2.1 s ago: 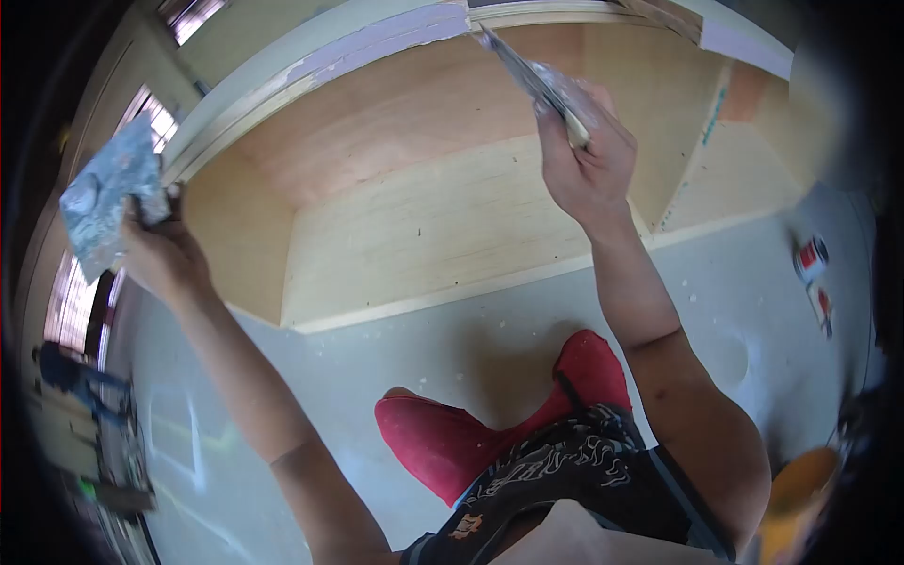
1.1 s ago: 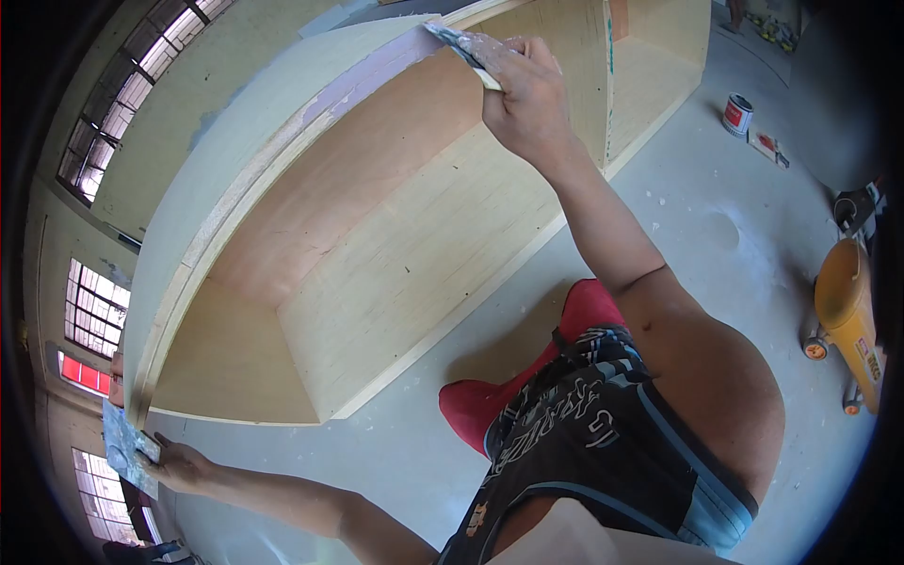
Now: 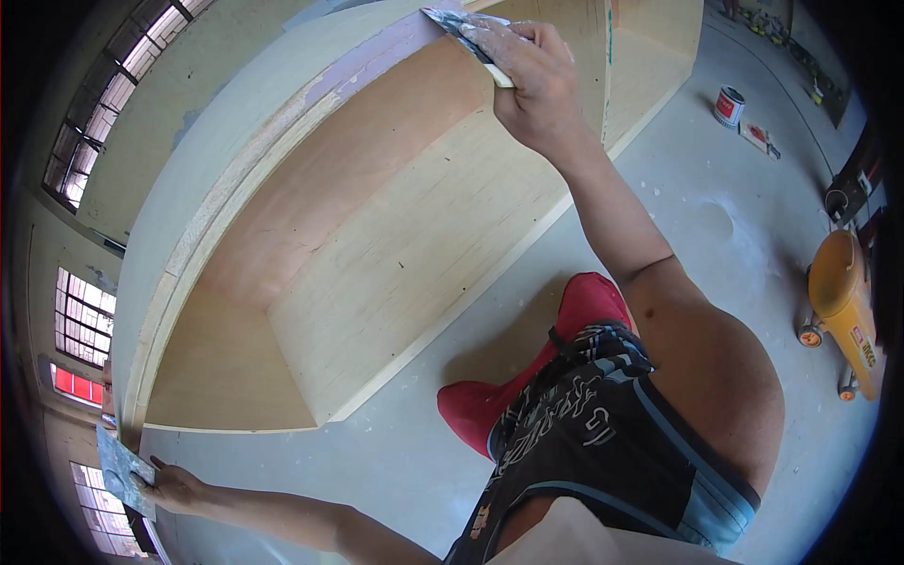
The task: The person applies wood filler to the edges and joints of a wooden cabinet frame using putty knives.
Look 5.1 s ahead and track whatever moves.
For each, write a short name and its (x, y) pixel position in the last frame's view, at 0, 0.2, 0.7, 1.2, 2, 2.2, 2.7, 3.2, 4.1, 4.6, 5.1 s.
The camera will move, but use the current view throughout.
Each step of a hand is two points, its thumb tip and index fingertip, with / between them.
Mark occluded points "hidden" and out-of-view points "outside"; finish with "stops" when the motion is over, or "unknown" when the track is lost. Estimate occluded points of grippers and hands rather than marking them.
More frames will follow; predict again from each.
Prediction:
wide metal scraper with filler: (126, 472) (124, 470) (124, 469) (127, 470) (130, 472) (130, 472) (132, 471) (317, 355) (207, 452) (243, 419) (273, 373)
putty knife with pale handle: (469, 42) (455, 73) (443, 90) (423, 66) (464, 65) (480, 23) (339, 126) (365, 299) (474, 22) (357, 135) (507, 45)
left hand: (139, 476)/(127, 468) (137, 477)/(126, 469) (136, 476)/(125, 469) (138, 476)/(127, 469) (139, 475)/(127, 469) (138, 474)/(127, 468) (144, 479)/(131, 471) (338, 385)/(295, 364) (234, 478)/(197, 441) (263, 448)/(229, 412) (295, 397)/(261, 366)
right hand: (507, 73)/(473, 39) (492, 100)/(456, 69) (474, 124)/(427, 95) (462, 99)/(437, 57) (478, 102)/(454, 65) (495, 53)/(482, 22) (382, 161)/(355, 121) (419, 322)/(385, 309) (489, 63)/(479, 41) (402, 169)/(385, 130) (524, 65)/(508, 39)

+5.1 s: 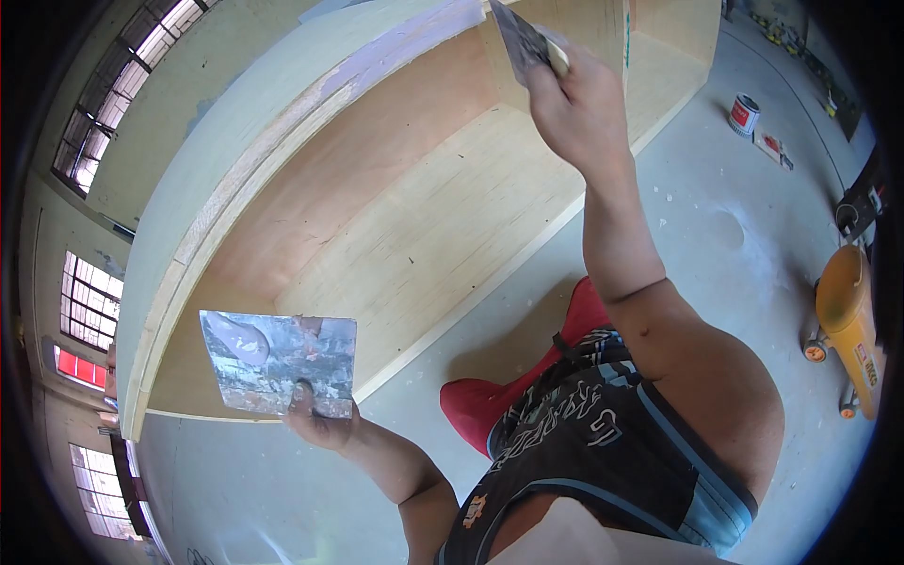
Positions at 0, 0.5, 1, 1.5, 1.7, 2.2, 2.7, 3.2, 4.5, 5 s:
wide metal scraper with filler: (280, 363) (285, 364) (295, 366) (419, 306) (481, 254) (549, 202) (616, 155) (653, 144) (696, 145) (664, 115)
putty knife with pale handle: (525, 45) (458, 63) (372, 139) (589, 200) (616, 234) (611, 223) (665, 209) (631, 218) (671, 186) (695, 183)
left hand: (301, 388)/(267, 356) (303, 394)/(270, 360) (308, 392)/(280, 359) (440, 327)/(422, 298) (498, 272)/(486, 250) (594, 211)/(585, 197) (623, 187)/(626, 172) (637, 158)/(648, 157) (673, 159)/(678, 150) (624, 165)/(639, 155)
right hand: (542, 66)/(527, 39) (479, 100)/(460, 61) (413, 167)/(377, 129) (602, 195)/(599, 178) (622, 226)/(621, 219) (643, 201)/(640, 201) (669, 193)/(667, 194) (648, 205)/(651, 193) (686, 179)/(693, 180) (696, 219)/(693, 218)

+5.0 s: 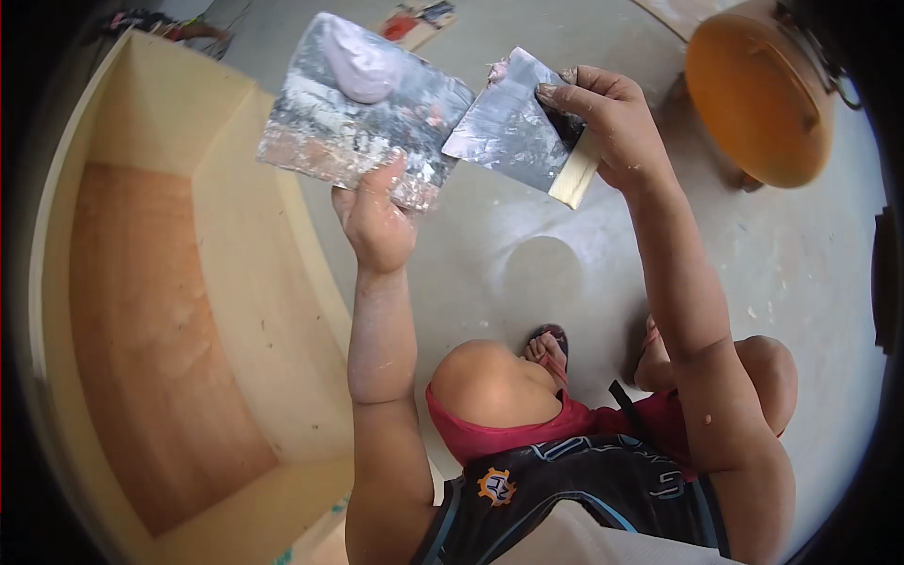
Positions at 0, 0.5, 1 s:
wide metal scraper with filler: (364, 113) (360, 196) (474, 148)
putty knife with pale handle: (524, 127) (568, 99) (578, 236)
left hand: (423, 267)/(417, 223) (368, 265)/(339, 219) (457, 186)/(473, 188)
right hand: (589, 178)/(582, 179) (561, 96)/(549, 102) (559, 170)/(538, 189)

